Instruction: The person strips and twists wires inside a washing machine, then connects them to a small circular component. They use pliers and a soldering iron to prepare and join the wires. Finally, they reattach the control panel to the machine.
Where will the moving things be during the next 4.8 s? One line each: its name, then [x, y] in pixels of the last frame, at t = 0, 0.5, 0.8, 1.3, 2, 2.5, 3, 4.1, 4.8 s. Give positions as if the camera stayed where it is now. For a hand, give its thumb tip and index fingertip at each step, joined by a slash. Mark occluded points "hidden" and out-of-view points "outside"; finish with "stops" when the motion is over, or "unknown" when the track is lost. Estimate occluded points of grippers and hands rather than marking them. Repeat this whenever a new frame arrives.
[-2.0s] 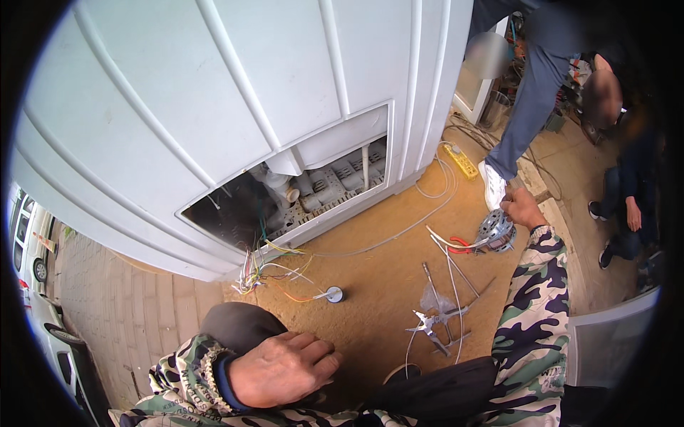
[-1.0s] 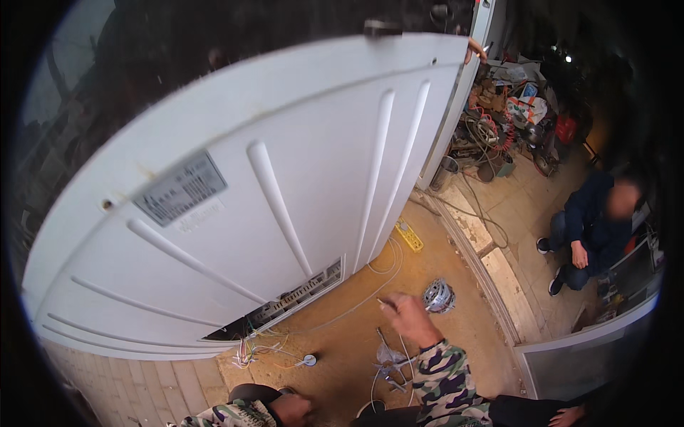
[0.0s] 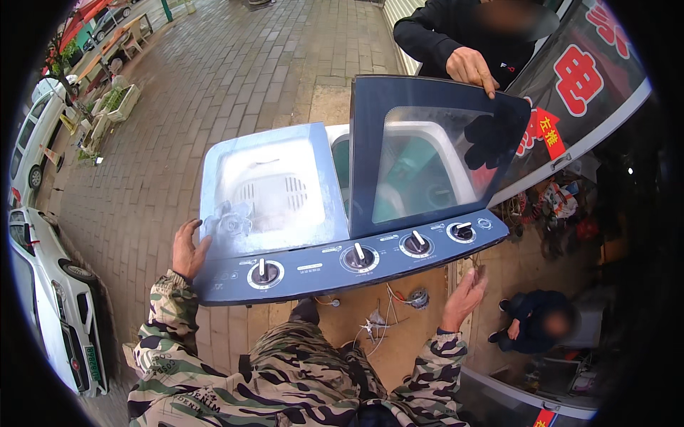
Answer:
left hand: [205, 239]/[196, 225] [216, 213]/[196, 201] [213, 214]/[194, 204] [211, 213]/[194, 204] [211, 213]/[194, 204] [212, 214]/[194, 205] [206, 212]/[191, 203] [290, 232]/[279, 218] [289, 233]/[279, 219]
right hand: [468, 272]/[476, 265] [465, 243]/[489, 247] [465, 249]/[487, 247] [467, 262]/[482, 259] [464, 258]/[482, 256] [460, 256]/[479, 254] [453, 244]/[474, 244] [325, 406]/[322, 410] [349, 378]/[347, 381]

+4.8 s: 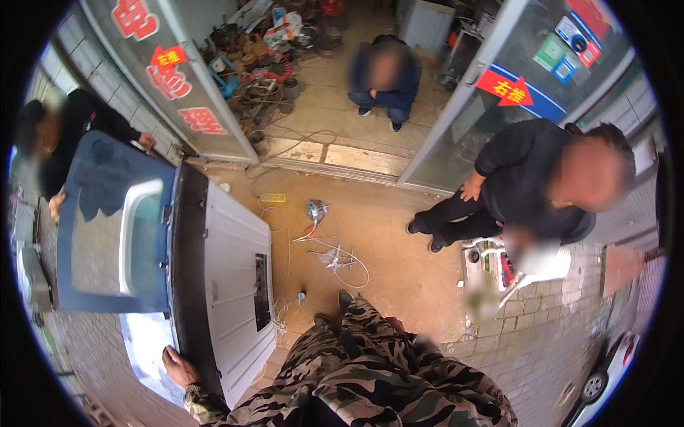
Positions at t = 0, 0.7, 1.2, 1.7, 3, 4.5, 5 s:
left hand: [168, 348]/[165, 348] [172, 345]/[172, 346] [167, 347]/[168, 354] [168, 352]/[170, 360] [173, 345]/[179, 355] [170, 351]/[174, 356] [170, 348]/[172, 352]
right hand: [363, 314]/[369, 315] [383, 314]/[389, 314] [404, 300]/[408, 298] [404, 288]/[407, 285] [377, 270]/[377, 266] [387, 296]/[388, 292] [391, 289]/[392, 285]

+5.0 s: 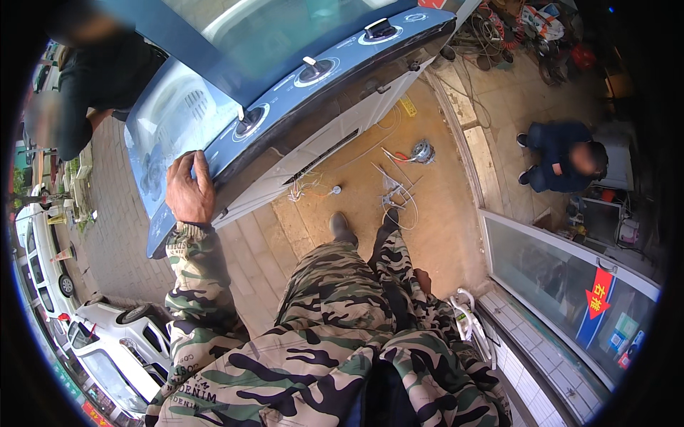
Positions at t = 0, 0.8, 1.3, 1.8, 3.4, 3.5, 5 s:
yellow power strip: [408, 106] [408, 106] [408, 106] [408, 106] [411, 130] [420, 133] [393, 150]
left hand: [199, 153]/[194, 154] [169, 166]/[171, 164] [141, 196]/[137, 182] [303, 196]/[289, 182] [318, 205]/[311, 203] [318, 206]/[311, 204] [310, 217]/[306, 214]
right hand: [408, 276]/[410, 272] [426, 244]/[427, 244] [396, 227]/[398, 228] [384, 184]/[387, 184] [416, 121]/[426, 121] [418, 122]/[428, 121] [387, 135]/[388, 130]

